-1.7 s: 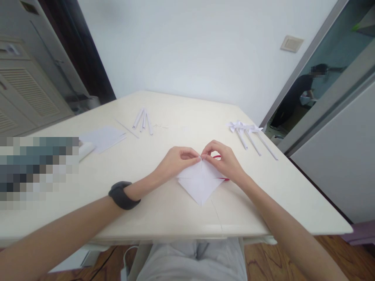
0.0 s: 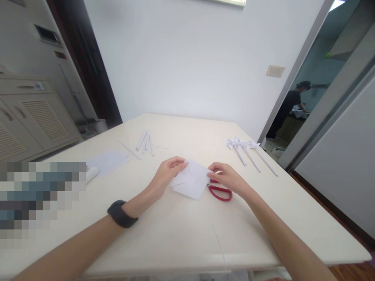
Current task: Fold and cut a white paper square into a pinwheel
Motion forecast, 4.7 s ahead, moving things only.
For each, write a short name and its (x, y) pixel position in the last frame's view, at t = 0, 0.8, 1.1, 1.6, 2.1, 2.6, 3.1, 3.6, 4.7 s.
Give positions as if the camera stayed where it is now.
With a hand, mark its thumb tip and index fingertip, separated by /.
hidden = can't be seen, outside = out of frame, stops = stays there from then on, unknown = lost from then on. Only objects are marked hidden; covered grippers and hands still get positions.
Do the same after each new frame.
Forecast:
white paper square with diagonal slits: (192, 180) (200, 202) (200, 203) (200, 204) (199, 204) (201, 203) (198, 201) (198, 204) (201, 201)
left hand: (189, 164)/(188, 165) (200, 181)/(200, 182) (199, 179)/(198, 184) (199, 178)/(199, 183) (198, 178)/(197, 183) (199, 177)/(197, 183) (198, 179)/(200, 185) (199, 181)/(200, 186) (200, 178)/(199, 184)
right hand: (209, 174)/(209, 176) (203, 179)/(202, 178) (204, 178)/(202, 178) (203, 177)/(201, 178) (203, 177)/(200, 180) (204, 177)/(202, 179) (202, 176)/(204, 180) (200, 180)/(203, 181) (205, 175)/(204, 176)

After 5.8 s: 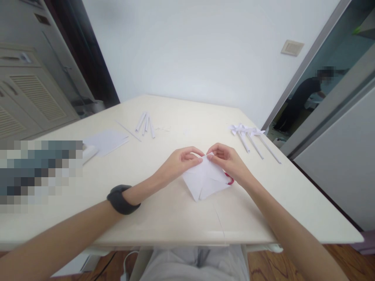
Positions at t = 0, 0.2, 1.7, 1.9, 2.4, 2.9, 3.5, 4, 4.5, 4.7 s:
white paper square with diagonal slits: (204, 177) (202, 179) (196, 180) (201, 179) (200, 186) (201, 181) (198, 183) stops
left hand: (203, 159)/(204, 159) (203, 161)/(204, 161) (202, 157)/(200, 161) (202, 157)/(201, 162) (204, 160)/(203, 166) (206, 161)/(203, 166) (202, 163)/(201, 166) (197, 162)/(199, 167) (198, 166)/(201, 168) (200, 164)/(200, 168)
right hand: (209, 156)/(208, 157) (207, 157)/(207, 158) (207, 159)/(200, 159) (208, 156)/(203, 157) (205, 159)/(206, 162) (206, 159)/(208, 163) (203, 162)/(204, 162) (204, 160)/(203, 163) (203, 160)/(205, 164) (204, 161)/(205, 165)

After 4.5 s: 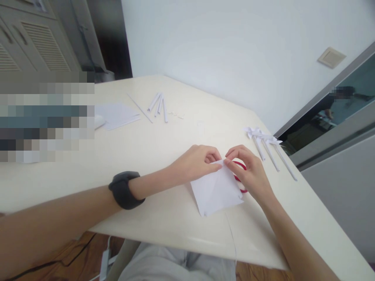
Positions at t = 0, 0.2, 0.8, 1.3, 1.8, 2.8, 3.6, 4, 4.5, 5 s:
white paper square with diagonal slits: (216, 187) (216, 188) (218, 187) (219, 189) (217, 188) (219, 189) (220, 187) (224, 187) (234, 201) (232, 211)
left hand: (221, 166)/(222, 168) (223, 164)/(222, 169) (224, 168)/(226, 170) (224, 168)/(225, 172) (218, 169)/(220, 174) (220, 165)/(222, 170) (220, 165)/(222, 167) (228, 160)/(226, 166) (237, 166)/(235, 172) (236, 171)/(236, 177)
right hand: (226, 160)/(228, 165) (227, 162)/(228, 166) (229, 165)/(230, 169) (229, 165)/(231, 170) (226, 167)/(225, 169) (228, 164)/(227, 167) (227, 164)/(229, 167) (234, 161)/(233, 164) (240, 166)/(241, 165) (242, 172)/(243, 174)

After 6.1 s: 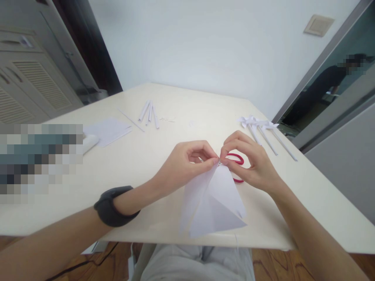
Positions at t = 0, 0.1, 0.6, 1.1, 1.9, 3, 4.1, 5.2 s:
white paper square with diagonal slits: (213, 199) (212, 198) (213, 195) (205, 187) (197, 179) (207, 178) (196, 156) (198, 161)
red-handled scissors: (230, 166) (230, 166) (230, 166) (230, 166) (230, 166) (230, 166) (241, 134) (226, 149)
left hand: (221, 159)/(219, 164) (219, 159)/(218, 164) (215, 159)/(219, 163) (218, 162)/(219, 162) (219, 156)/(219, 157) (216, 157)/(219, 159) (209, 144)/(210, 146) (205, 145)/(211, 144)
right hand: (223, 160)/(223, 161) (223, 160)/(223, 161) (222, 158)/(225, 159) (223, 161)/(224, 161) (224, 159)/(225, 158) (223, 157)/(224, 157) (245, 145)/(242, 135) (218, 159)/(231, 148)

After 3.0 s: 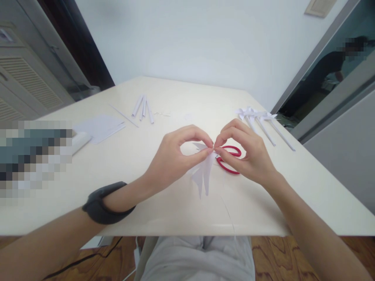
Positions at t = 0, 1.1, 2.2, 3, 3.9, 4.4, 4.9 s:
white paper square with diagonal slits: (202, 170) (189, 147) (191, 153) (191, 151) (202, 161) (200, 159) (208, 167)
red-handled scissors: (222, 158) (237, 125) (221, 141) (227, 139) (232, 132) (235, 140) (228, 144)
left hand: (211, 149)/(214, 150) (202, 135)/(203, 137) (199, 136)/(205, 134) (202, 132)/(202, 133) (203, 135)/(199, 134) (195, 130)/(194, 130) (214, 161)/(222, 147)
right hand: (219, 148)/(219, 148) (242, 136)/(239, 126) (213, 150)/(226, 139) (220, 146)/(233, 140) (221, 145)/(228, 140) (225, 154)/(228, 146) (222, 158)/(227, 148)

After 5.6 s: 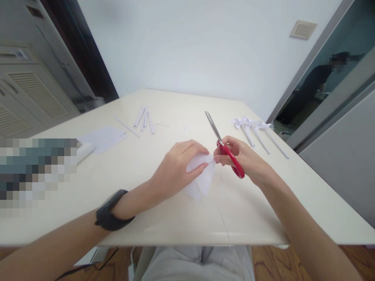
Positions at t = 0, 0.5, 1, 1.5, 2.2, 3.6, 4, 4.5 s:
white paper square with diagonal slits: (200, 175) (200, 176) (198, 176) (199, 175) (189, 162) (183, 162) stops
red-handled scissors: (226, 149) (217, 154) (217, 154) (225, 146) (237, 142) (225, 158) stops
left hand: (204, 163)/(208, 157) (205, 165)/(210, 162) (206, 165)/(210, 163) (205, 161)/(208, 159) (195, 148)/(198, 145) (193, 150)/(195, 150) stops
right hand: (217, 161)/(222, 152) (210, 164)/(217, 156) (209, 164)/(217, 156) (216, 157)/(224, 150) (235, 148)/(242, 142) (232, 161)/(239, 160) stops

